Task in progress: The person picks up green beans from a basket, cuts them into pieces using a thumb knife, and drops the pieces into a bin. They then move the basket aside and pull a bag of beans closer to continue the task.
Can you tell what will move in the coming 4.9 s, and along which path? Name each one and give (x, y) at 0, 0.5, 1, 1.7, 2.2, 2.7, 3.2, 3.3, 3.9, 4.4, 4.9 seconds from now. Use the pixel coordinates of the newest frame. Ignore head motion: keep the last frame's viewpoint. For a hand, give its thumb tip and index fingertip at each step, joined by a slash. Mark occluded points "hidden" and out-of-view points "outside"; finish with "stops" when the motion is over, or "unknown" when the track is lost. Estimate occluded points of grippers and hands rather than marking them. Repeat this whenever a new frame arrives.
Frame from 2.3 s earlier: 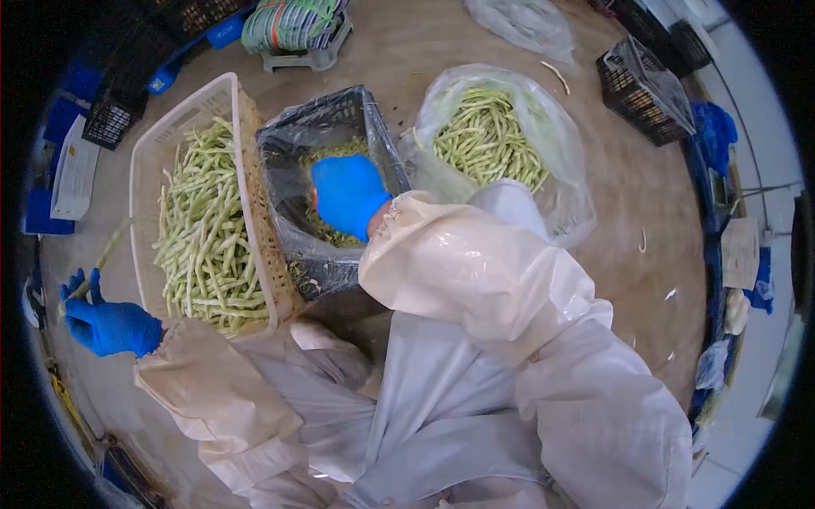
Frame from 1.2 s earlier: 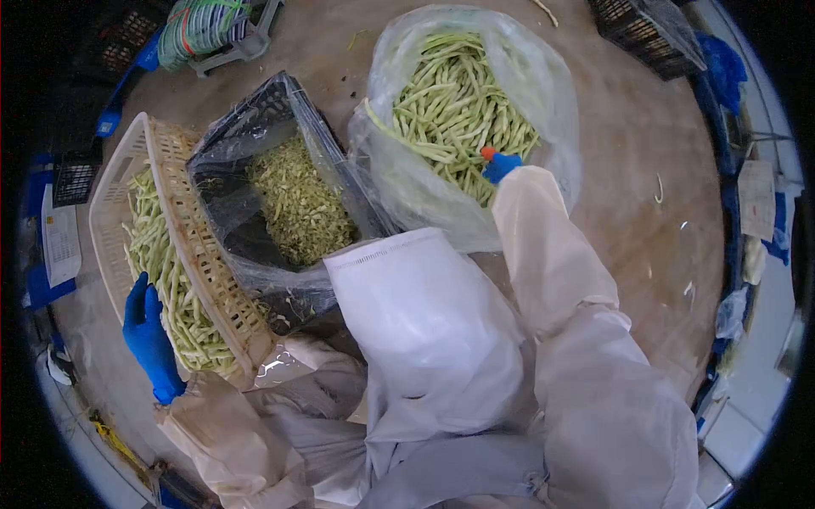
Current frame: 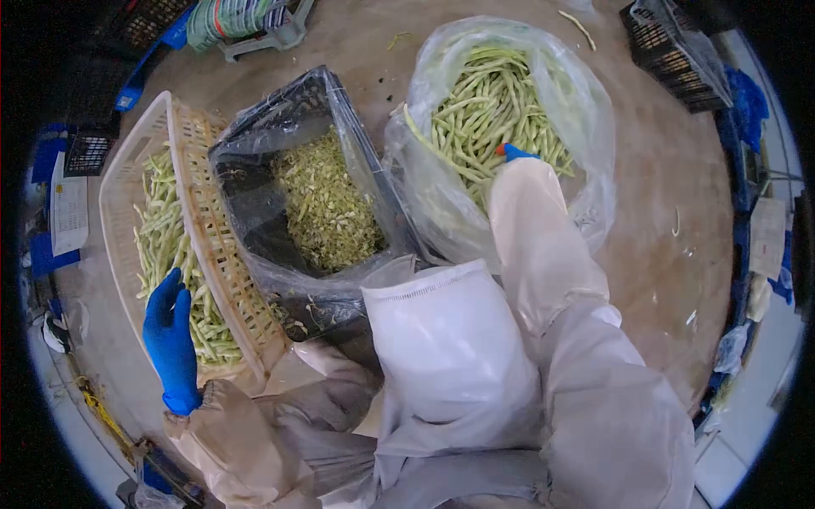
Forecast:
bunch of green beans: hidden (568, 181) (613, 129) (184, 417) (212, 387) (140, 330) (263, 347) (263, 347) (207, 374) (245, 362) (163, 328)
left hand: (182, 296)/(174, 274) (181, 300)/(172, 279) (176, 317)/(169, 289) (113, 373)/(139, 329) (153, 336)/(145, 303) (106, 339)/(111, 329) (212, 316)/(243, 288) (230, 326)/(257, 302) (214, 386)/(216, 327) (237, 343)/(249, 320) (186, 322)/(171, 298)
right hand: (499, 152)/(508, 158) (546, 181)/(545, 168) (602, 119)/(592, 120) (155, 456)/(148, 412) (170, 401)/(182, 384) (168, 343)/(173, 339) (196, 243)/(192, 254) (198, 241)/(193, 249) (173, 212)/(172, 226) (255, 31)/(219, 50) (159, 286)/(157, 275)

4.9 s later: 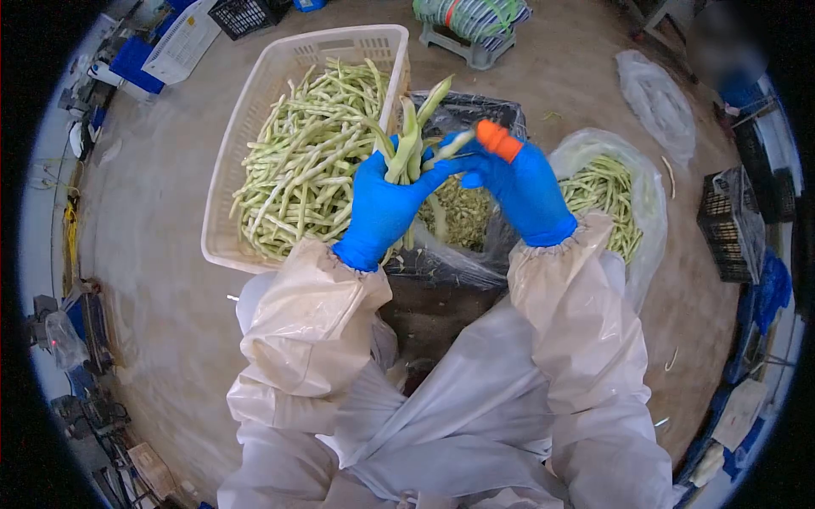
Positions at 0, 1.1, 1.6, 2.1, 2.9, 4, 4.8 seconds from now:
bunch of green beans: (407, 159) (389, 168) (312, 155) (357, 142) (263, 151) (347, 171) (347, 160)
left hand: (441, 170)/(423, 150) (421, 163)/(411, 145) (323, 119)/(319, 113) (387, 146)/(373, 124) (272, 111)/(257, 105) (357, 141)/(366, 136) (349, 137)/(361, 109)
right hand: (486, 136)/(466, 130) (479, 150)/(466, 149) (453, 186)/(441, 185) (470, 175)/(462, 163) (476, 151)/(468, 144) (506, 125)/(493, 126) (484, 155)/(469, 152)

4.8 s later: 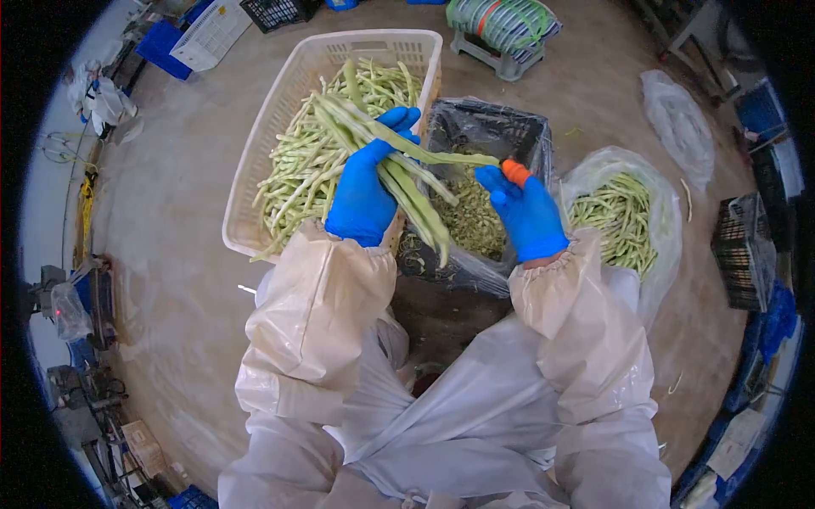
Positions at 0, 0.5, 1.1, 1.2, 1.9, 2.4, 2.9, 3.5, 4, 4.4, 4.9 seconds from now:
bunch of green beans: (382, 159) (387, 153) (448, 166) (450, 167) (341, 146) (339, 154) (457, 172) (292, 139) (444, 181) (394, 175) (394, 160)
left hand: (387, 137)/(399, 111) (416, 142)/(413, 127) (466, 190)/(446, 175) (468, 189)/(447, 177) (311, 111)/(319, 96) (326, 117)/(331, 116) (464, 186)/(458, 167) (315, 103)/(310, 97) (472, 198)/(468, 182) (409, 145)/(421, 139) (408, 136)/(424, 109)
right hand: (513, 165)/(498, 162) (500, 163)/(504, 148) (487, 187)/(485, 173) (488, 188)/(487, 178) (497, 170)/(490, 149) (494, 179)/(491, 164) (484, 196)/(480, 181) (509, 162)/(513, 138) (495, 161)/(495, 138) (539, 137)/(530, 134) (506, 163)/(492, 162)

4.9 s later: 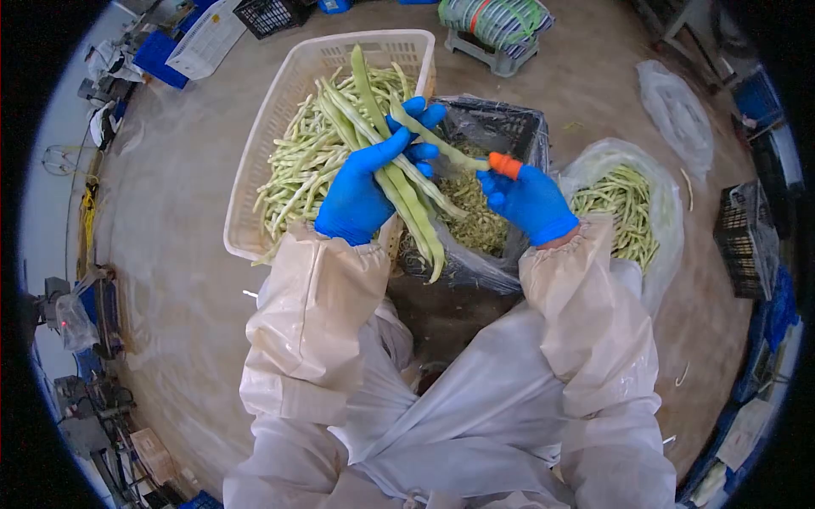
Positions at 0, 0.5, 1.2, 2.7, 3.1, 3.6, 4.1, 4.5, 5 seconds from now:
bunch of green beans: (387, 159) (421, 158) (360, 153) (277, 145) (408, 152) (417, 158) (382, 157) (393, 161) (401, 164)
left hand: (400, 135)/(416, 107) (444, 170)/(433, 149) (373, 121)/(375, 109) (304, 111)/(298, 102) (430, 173)/(423, 159) (440, 178)/(435, 160) (353, 116)/(372, 92) (354, 116)/(378, 88) (373, 121)/(399, 99)
right hand: (501, 158)/(487, 158) (485, 165)/(481, 144) (509, 152)/(505, 136) (503, 155)/(506, 136) (502, 147)/(499, 120) (501, 161)/(494, 149) (493, 170)/(486, 156) (462, 194)/(447, 185) (467, 184)/(460, 176)

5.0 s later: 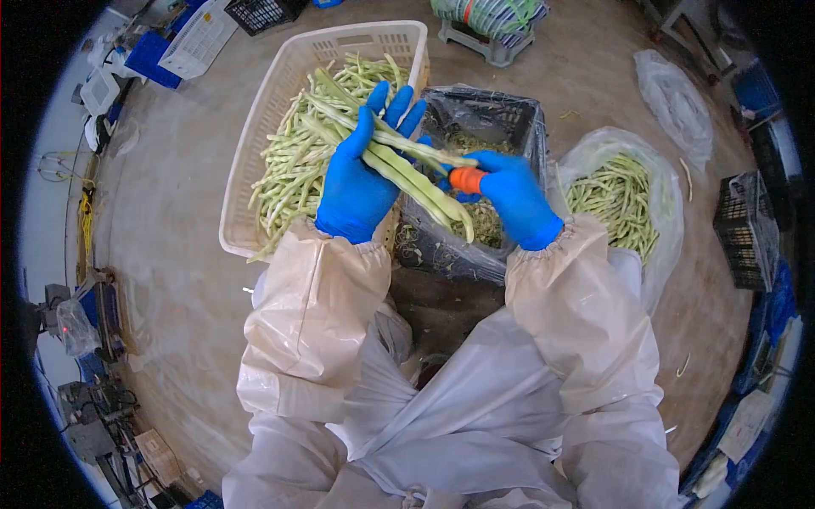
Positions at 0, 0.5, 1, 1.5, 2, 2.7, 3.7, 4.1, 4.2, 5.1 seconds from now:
bunch of green beans: (392, 155) (382, 157) (445, 159) (413, 177) (250, 144) (335, 151) (439, 156) (451, 158) (434, 158) (343, 152)
left hand: (362, 112)/(390, 90) (418, 139)/(421, 120) (459, 165)/(450, 151) (452, 151)/(456, 148) (233, 100)/(242, 83) (369, 128)/(375, 117) (449, 169)/(440, 150) (473, 173)/(464, 160) (472, 163)/(466, 155) (356, 112)/(368, 107)
right hand: (461, 174)/(454, 166) (488, 159)/(480, 144) (477, 171)/(476, 156) (480, 157)/(477, 139) (509, 141)/(500, 134) (470, 201)/(483, 199) (505, 160)/(499, 145) (490, 168)/(489, 161) (494, 157)/(489, 152) (505, 144)/(496, 136)

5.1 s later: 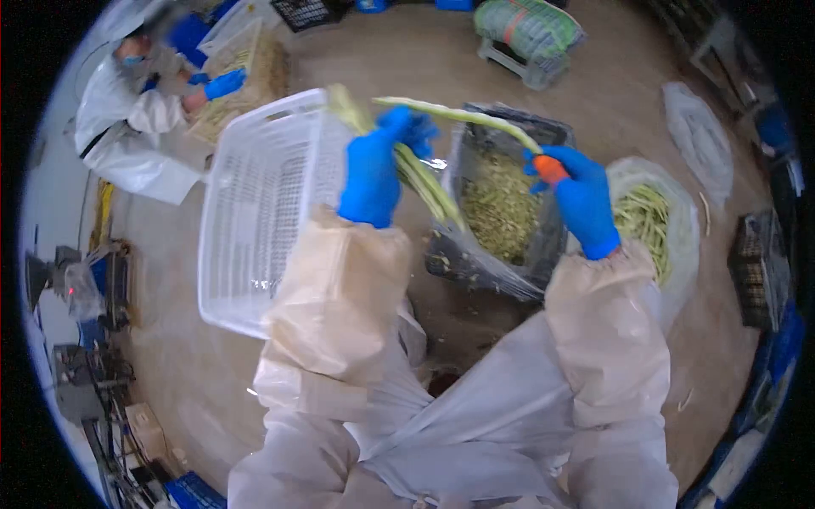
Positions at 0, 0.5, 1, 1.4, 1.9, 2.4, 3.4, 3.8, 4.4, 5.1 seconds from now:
bunch of green beans: (392, 153) (499, 175) (439, 151) (313, 127) (474, 181) (414, 145) (308, 281) (382, 175) (328, 161) (480, 191)
white perforated plastic basket: (274, 210) (274, 210) (274, 210) (274, 210) (274, 210) (274, 210) (318, 185) (339, 147) (366, 149) (366, 149)
left hand: (409, 116)/(420, 113) (499, 181)/(491, 166) (480, 134)/(480, 133) (340, 100)/(336, 88) (515, 197)/(506, 196) (440, 140)/(428, 148) (320, 280)/(311, 277) (393, 200)/(381, 186) (334, 119)/(365, 125) (514, 161)/(511, 160)
right hand: (543, 163)/(535, 155) (520, 189)/(518, 182) (538, 173)/(526, 162) (534, 168)/(537, 143) (523, 170)/(516, 155) (559, 146)/(556, 141) (555, 202)/(552, 190) (539, 243)/(539, 231) (519, 258)/(515, 238) (576, 221)/(567, 215)

